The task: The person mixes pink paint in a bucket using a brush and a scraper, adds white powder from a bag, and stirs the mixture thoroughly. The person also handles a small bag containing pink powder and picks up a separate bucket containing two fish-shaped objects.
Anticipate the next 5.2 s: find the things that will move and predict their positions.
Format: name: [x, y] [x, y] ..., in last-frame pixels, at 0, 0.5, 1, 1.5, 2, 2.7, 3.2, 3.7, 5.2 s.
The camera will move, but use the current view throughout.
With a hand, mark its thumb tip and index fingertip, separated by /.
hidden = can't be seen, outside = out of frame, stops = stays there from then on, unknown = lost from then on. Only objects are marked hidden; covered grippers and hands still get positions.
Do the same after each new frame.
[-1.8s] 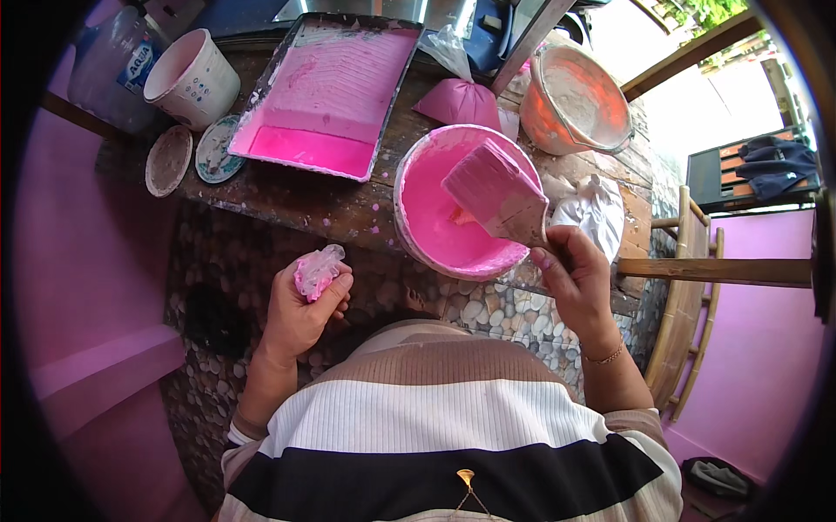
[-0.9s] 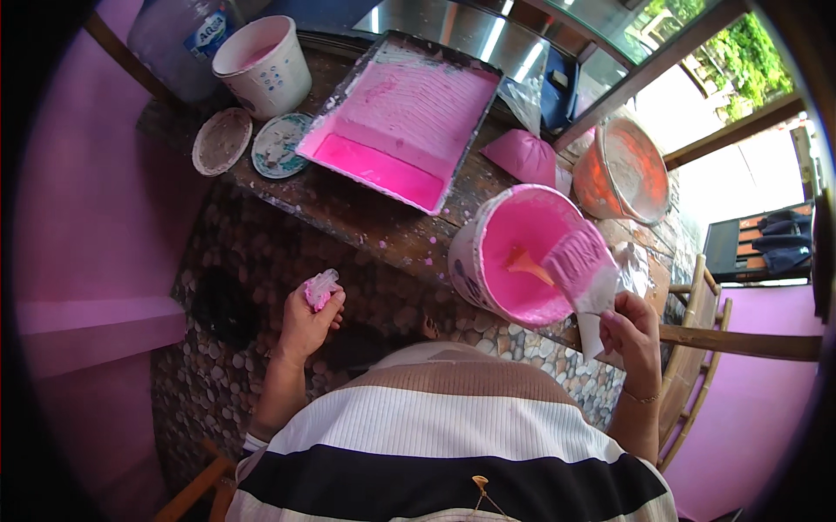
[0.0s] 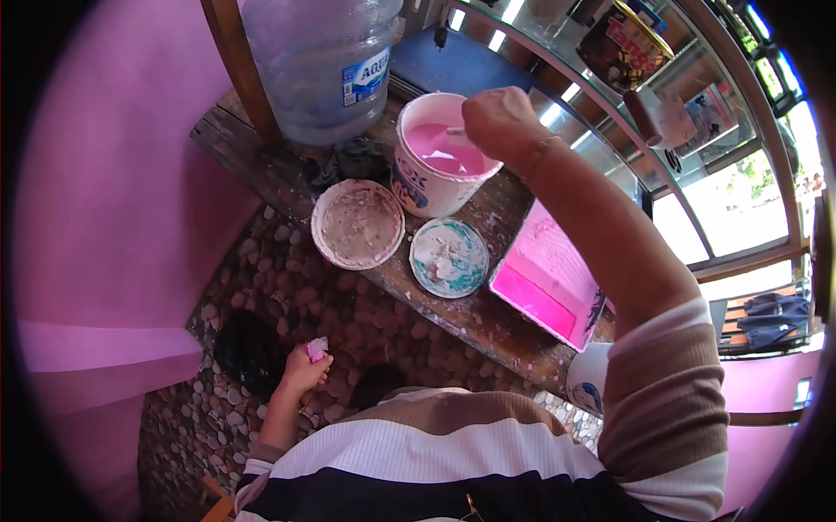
wide paint-crusted brush: [457, 133] [427, 138] [431, 127] [453, 106] [429, 100] [413, 107] [431, 106] hidden hidden
paint-stained brush with orange-tipped handle: hidden hidden hidden hidden hidden hidden hidden [495, 170] [515, 163]
small crumpled pink-stained plastic wad: [317, 348] [289, 347] [299, 359] [280, 334] [273, 308] [265, 301] [267, 289] [261, 299] [263, 299]
left hand: [329, 359]/[325, 360] [304, 356]/[301, 356] [314, 365]/[311, 366] [294, 343]/[290, 344] [283, 318]/[280, 321] [277, 309]/[273, 313] [278, 299]/[276, 301] [273, 307]/[270, 309] [275, 307]/[271, 310]
right hand: [475, 127]/[477, 125] [449, 159]/[457, 158] [461, 153]/[464, 150] [458, 146]/[464, 145] [437, 149]/[441, 151] [454, 141]/[448, 142] [472, 151]/[477, 151] [449, 190]/[451, 189] [443, 165]/[456, 162]

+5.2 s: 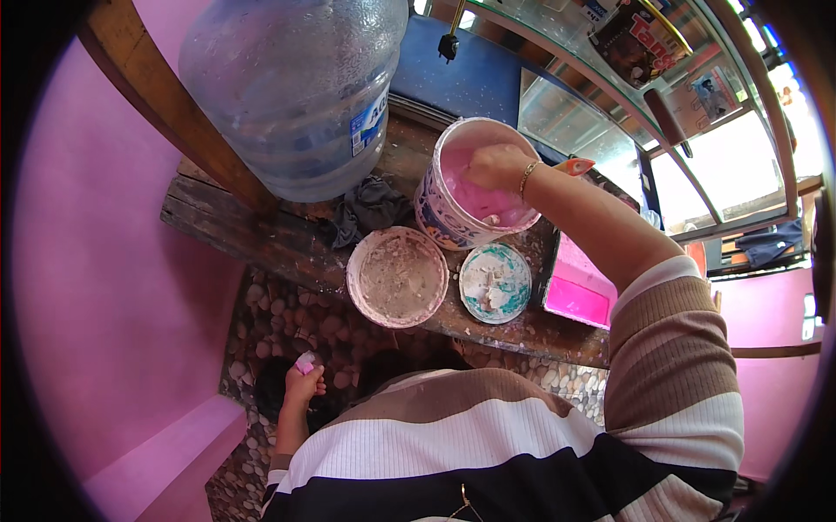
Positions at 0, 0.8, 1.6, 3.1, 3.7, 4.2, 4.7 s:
paint-stained brush with orange-tipped handle: [542, 174] [532, 176] hidden [529, 181] [524, 182] [523, 164] [504, 154]
small crumpled pink-stained plastic wad: [306, 363] [305, 357] [300, 355] [305, 346] [304, 349] stops
right hand: [467, 190]/[476, 180] [455, 203]/[466, 195] [487, 207]/[489, 203] [476, 201]/[486, 197] [477, 199]/[475, 194] [478, 180]/[482, 176] [462, 162]/[465, 152]

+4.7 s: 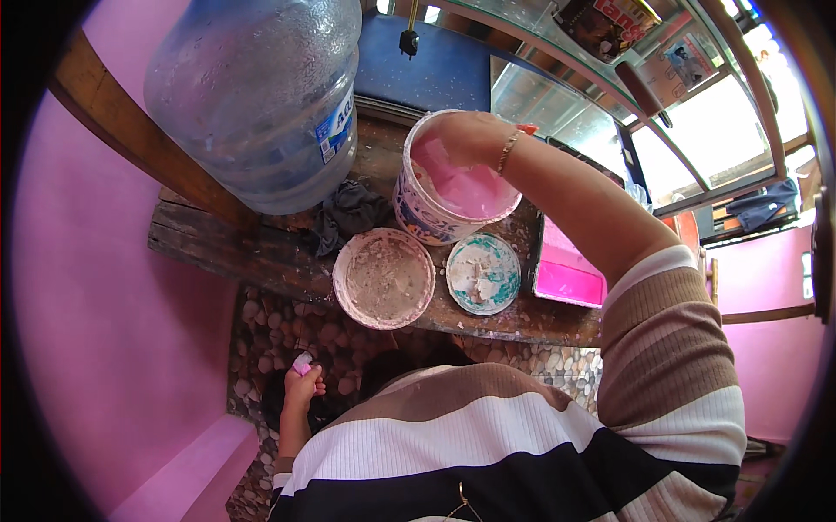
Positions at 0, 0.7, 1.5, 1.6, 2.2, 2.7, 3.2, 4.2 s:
wide paint-crusted brush: [422, 175] [422, 175] [422, 175] [422, 175] [472, 176] [467, 183] [509, 150] hidden
paint-stained brush with orange-tipped handle: [477, 144] [475, 152] [488, 145] [500, 141] [440, 156] [472, 170] [505, 186] hidden
right hand: [436, 156]/[439, 146] [465, 171]/[486, 155] [477, 158]/[478, 153] [472, 166]/[473, 159] [461, 152]/[461, 153] [450, 166]/[463, 170] [535, 94]/[519, 117] [489, 202]/[488, 175]

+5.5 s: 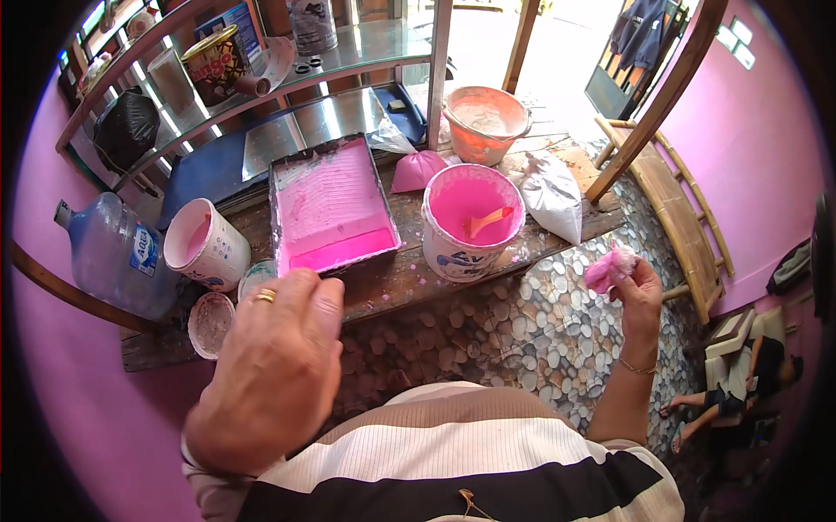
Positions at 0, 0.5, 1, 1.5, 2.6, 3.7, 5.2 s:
small crumpled pink-stained plastic wad: [609, 269] [621, 234] hidden hidden [620, 204] [558, 103] [584, 139]
orange bucket with white powder: [485, 124] [485, 124] [485, 124] [485, 124] [481, 125] [547, 47] [524, 105]
empty pink-stained plastic bag: hidden hidden hidden [443, 98] [443, 98] [443, 98] [423, 109]
left hand: [329, 344]/[327, 291] [518, 274]/[525, 235] [633, 197]/[623, 173] [613, 181]/[607, 169] [476, 144]/[463, 147] [515, 31]/[514, 37] [445, 138]/[415, 122]
right hand: [609, 267]/[608, 258] [622, 231]/[622, 226] [617, 195]/[615, 190] [609, 198]/[607, 192] [623, 205]/[621, 201] [564, 100]/[561, 101] [587, 145]/[588, 137]

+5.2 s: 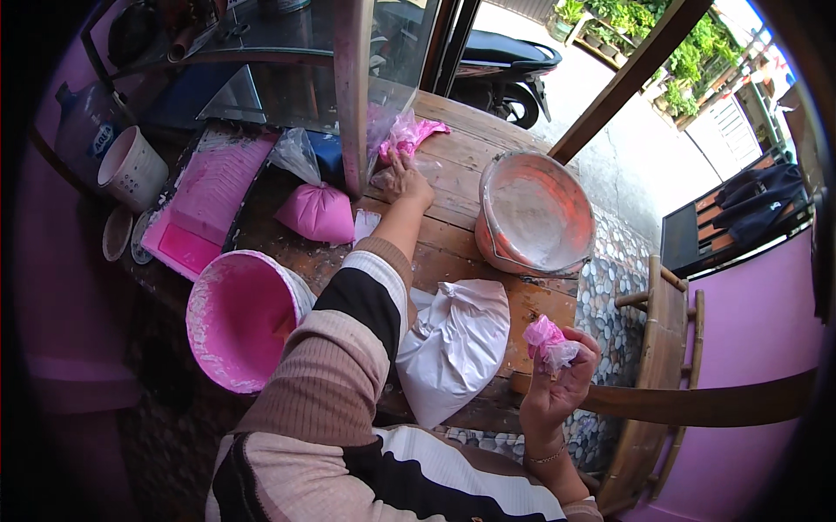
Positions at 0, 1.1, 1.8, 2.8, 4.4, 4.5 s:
small crumpled pink-stained plastic wad: [549, 343] [425, 170] [415, 165] [411, 143] [402, 149] [396, 149]
empty pink-stained plastic bag: [408, 136] [400, 214] [412, 211] [413, 189] [398, 178] [392, 179]
left hand: [424, 186]/[399, 147] [412, 259]/[399, 240] [420, 248]/[397, 234] [435, 272]/[427, 268] [419, 300]/[403, 267] [416, 303]/[401, 270]
right hand: [542, 355]/[557, 346] [433, 178]/[438, 167] [422, 182]/[432, 178] [421, 158]/[431, 152] [412, 180]/[412, 165] [413, 180]/[411, 165]

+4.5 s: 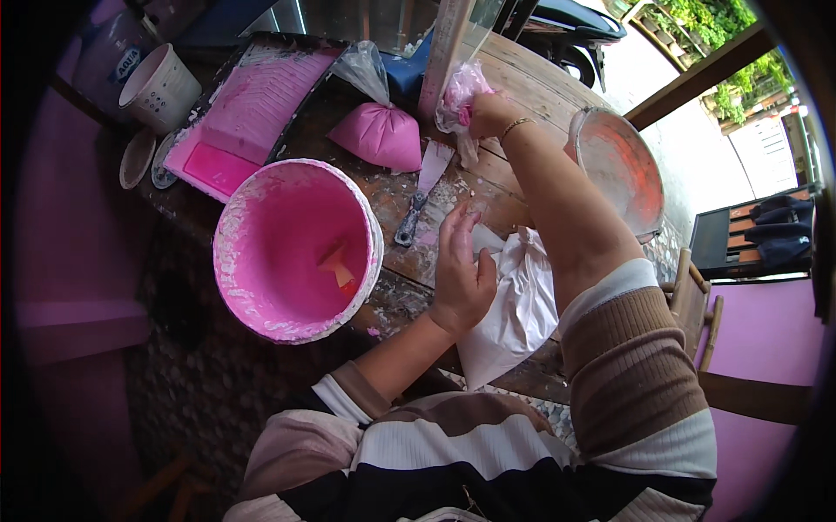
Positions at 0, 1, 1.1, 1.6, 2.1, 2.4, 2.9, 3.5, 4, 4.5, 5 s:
wooden-handled brush with gold ferrule: [336, 265] [336, 265] [336, 265] [336, 265] [336, 265] [336, 265] [328, 262] [312, 247] [331, 266] [358, 296] [344, 290]
orange bucket with white powder: [617, 174] [571, 149] [528, 136] [511, 137] stops
empty pink-stained plastic bag: [462, 111] [435, 115] stops
left hand: [486, 247]/[474, 208] [355, 383]/[357, 361] [340, 382]/[340, 361] [299, 390]/[294, 372] [239, 358]/[232, 337] [208, 352]/[202, 330] [223, 350]/[219, 328] [235, 351]/[230, 332] [207, 310]/[206, 292] [207, 295]/[208, 279] [216, 259]/[227, 251]
right hand: [483, 117]/[481, 101] [591, 192]/[584, 190] [561, 182]/[555, 180] [564, 198]/[585, 185] [560, 319]/[595, 291] [511, 296]/[563, 268] [339, 273]/[341, 263] [343, 249]/[348, 232] [356, 335]/[383, 306] [362, 390]/[391, 367] [345, 366]/[358, 350]

